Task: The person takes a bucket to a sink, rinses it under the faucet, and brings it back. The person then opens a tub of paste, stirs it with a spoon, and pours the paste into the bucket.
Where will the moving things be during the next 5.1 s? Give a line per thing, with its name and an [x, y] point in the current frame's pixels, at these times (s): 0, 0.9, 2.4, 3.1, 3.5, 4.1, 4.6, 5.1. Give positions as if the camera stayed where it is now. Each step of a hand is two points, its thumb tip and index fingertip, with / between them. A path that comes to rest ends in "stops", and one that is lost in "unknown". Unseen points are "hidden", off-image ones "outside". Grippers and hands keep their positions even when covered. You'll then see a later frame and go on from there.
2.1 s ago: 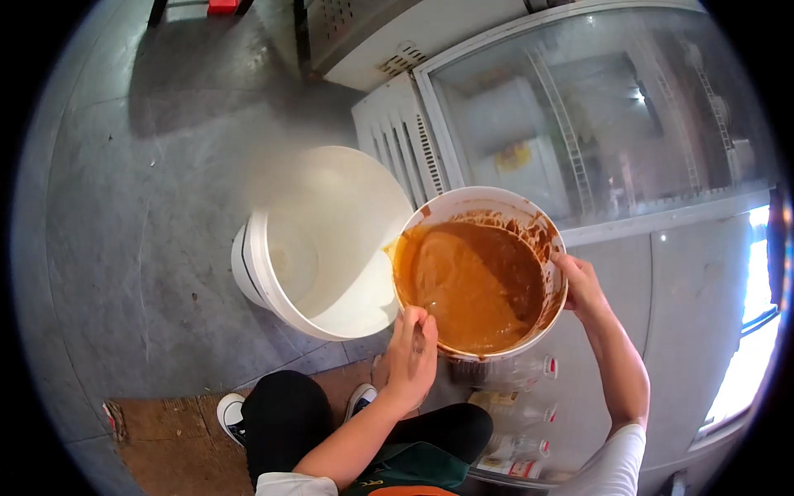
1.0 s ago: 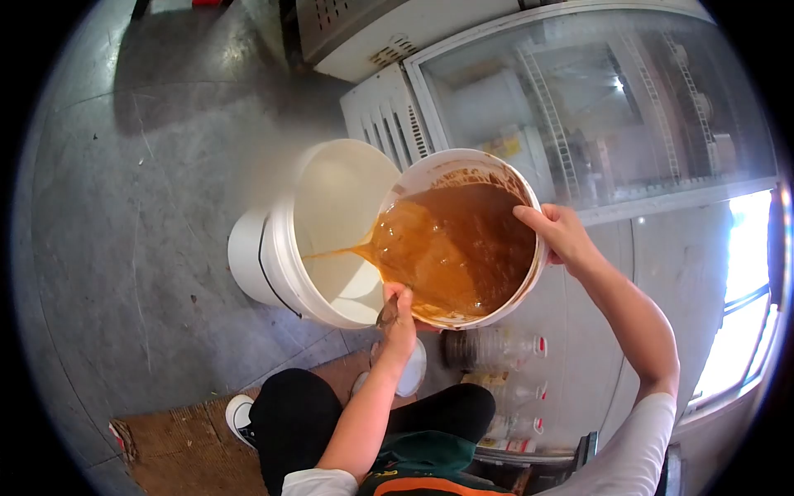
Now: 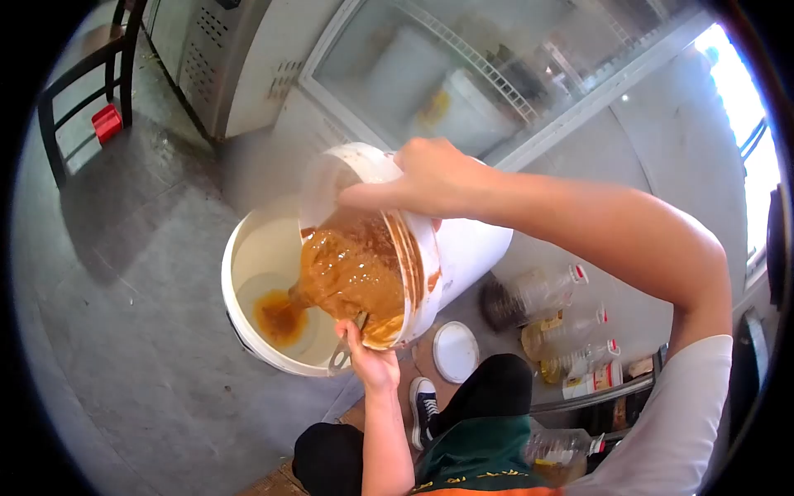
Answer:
right hand: [355, 204]/[409, 205] [334, 200]/[389, 202] [325, 202]/[379, 203] [320, 201]/[372, 201] stops

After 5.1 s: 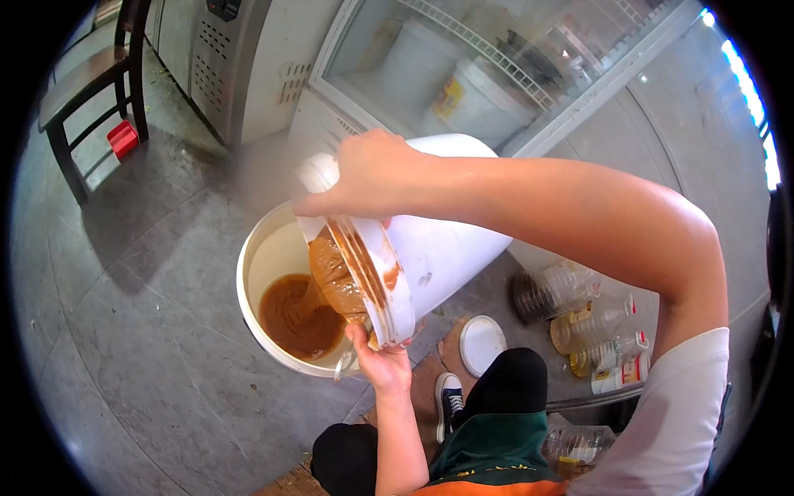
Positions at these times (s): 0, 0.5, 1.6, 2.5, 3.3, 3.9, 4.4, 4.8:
white tub of brown paste: [411, 237] [410, 236] [391, 238] [380, 238] stops
right hand: [303, 213]/[359, 207] [298, 214]/[351, 205] [304, 206]/[325, 192] [291, 209]/[323, 192] [283, 207]/[323, 190] [280, 207]/[322, 188] [278, 207]/[320, 188] [283, 212]/[325, 192]

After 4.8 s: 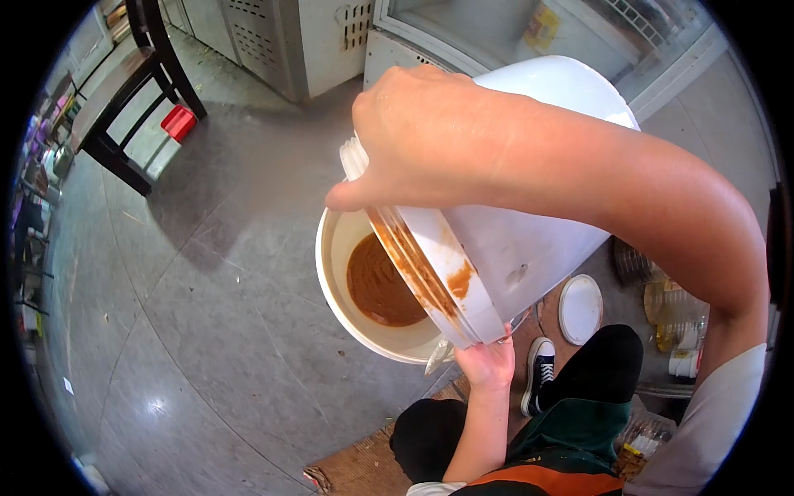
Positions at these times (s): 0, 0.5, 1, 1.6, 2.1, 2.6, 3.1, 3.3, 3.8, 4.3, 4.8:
white tub of brown paste: [491, 213] [490, 212] [486, 210] [485, 208] [481, 206] [478, 208] [459, 204] [456, 202] [447, 204] [457, 203] [467, 203]
metal spoon: [439, 355] [438, 355] [435, 353] [434, 354] [433, 353] [434, 353] [443, 338] [446, 334] [448, 334] [442, 341] [440, 344]
right hand: [356, 193]/[415, 156] [354, 193]/[415, 155] [347, 191]/[406, 153] [340, 192]/[402, 151] [338, 190]/[397, 150] [327, 195]/[399, 152] [313, 202]/[396, 147] [310, 202]/[393, 147] [323, 197]/[392, 150] [308, 204]/[390, 148] [310, 199]/[389, 141]

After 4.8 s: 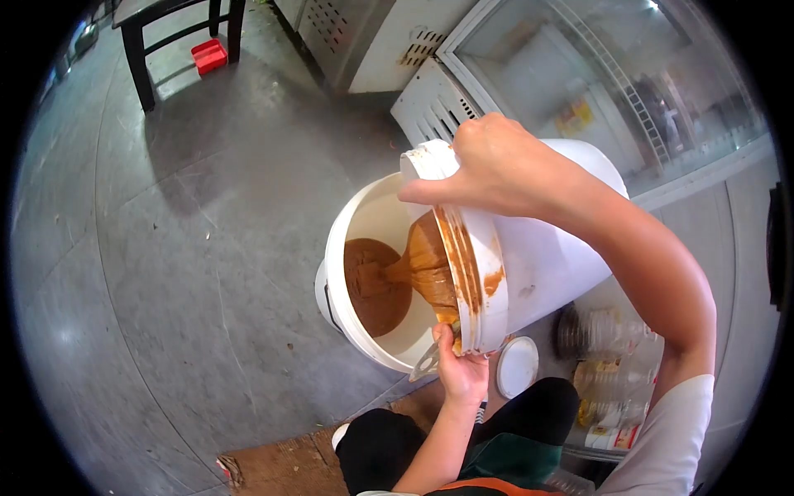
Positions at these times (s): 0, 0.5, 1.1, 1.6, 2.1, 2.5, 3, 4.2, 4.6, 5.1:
white tub of brown paste: [511, 243] [511, 243] [510, 243] [510, 242] [510, 240] [510, 239] [510, 236] [519, 243] [539, 255] [579, 256]
metal spoon: [429, 357] [429, 357] [428, 358] [426, 359] [426, 360] [426, 360] [426, 360] [433, 355] [461, 357] [523, 353]
left hand: [439, 331]/[456, 315] [440, 331]/[456, 317] [441, 331]/[455, 317] [444, 332]/[455, 318] [440, 329]/[450, 328] [440, 328]/[449, 329] [440, 328]/[450, 325] [444, 329]/[456, 318] [469, 333]/[473, 331] [537, 327]/[529, 326]
right hand: [418, 191]/[488, 175] [417, 195]/[486, 177] [414, 193]/[485, 174] [412, 193]/[481, 179] [407, 203]/[464, 181] [408, 202]/[465, 180] [407, 196]/[464, 177] [457, 195]/[503, 187] [569, 211]/[588, 213] [648, 235]/[645, 238]

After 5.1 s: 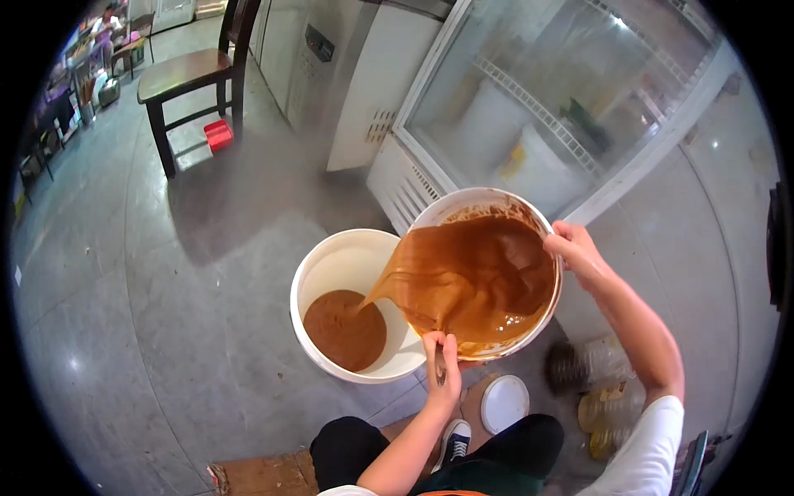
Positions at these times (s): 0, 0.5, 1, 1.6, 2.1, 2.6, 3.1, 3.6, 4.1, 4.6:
white tub of brown paste: [476, 274] [496, 284] [500, 281] [510, 278] [514, 279] [512, 278] [513, 278] [513, 275] stops
metal spoon: [439, 360] [449, 347] [447, 354] [440, 355] [436, 352] [431, 344] [423, 338] [426, 334] stops
left hand: [446, 336]/[446, 339] [443, 375]/[411, 323] [423, 210]/[425, 223] [429, 215]/[417, 232] [418, 245]/[399, 243] [419, 284]/[399, 267] [409, 322]/[399, 295] [411, 332]/[414, 314] [398, 252]/[400, 273] [406, 272]/[400, 290]
right hand: [547, 245]/[549, 248] [560, 256]/[560, 261] [559, 253]/[561, 260] [555, 243]/[556, 256] stops

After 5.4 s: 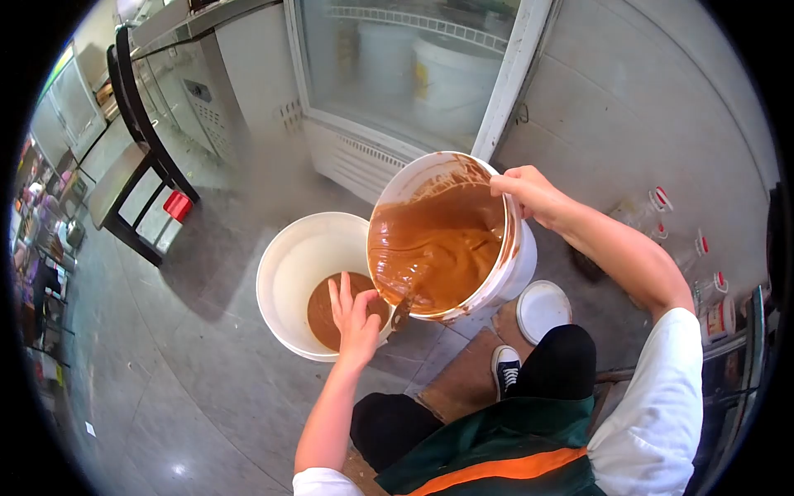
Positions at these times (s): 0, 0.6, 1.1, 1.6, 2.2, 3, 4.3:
white tub of brown paste: [449, 237] [445, 236] [448, 236] [448, 249] [498, 222] stops
metal spoon: [401, 310] [396, 306] [411, 311] [430, 299] [503, 272] [516, 271] hidden
round white lid: [543, 312] [543, 312] [543, 312] [543, 312] [543, 312] [533, 299] [502, 202]
left hand: [370, 320]/[375, 298] [358, 318]/[390, 286] [334, 248]/[338, 245] [378, 236]/[358, 224] [431, 265]/[416, 258] [528, 252]/[531, 219] [446, 272]/[427, 251]
right hand: [493, 188]/[500, 197] [489, 187]/[497, 196] [492, 185]/[497, 195] [481, 216]/[487, 220] [568, 271]/[572, 274] [558, 319]/[560, 320] [493, 257]/[494, 241]

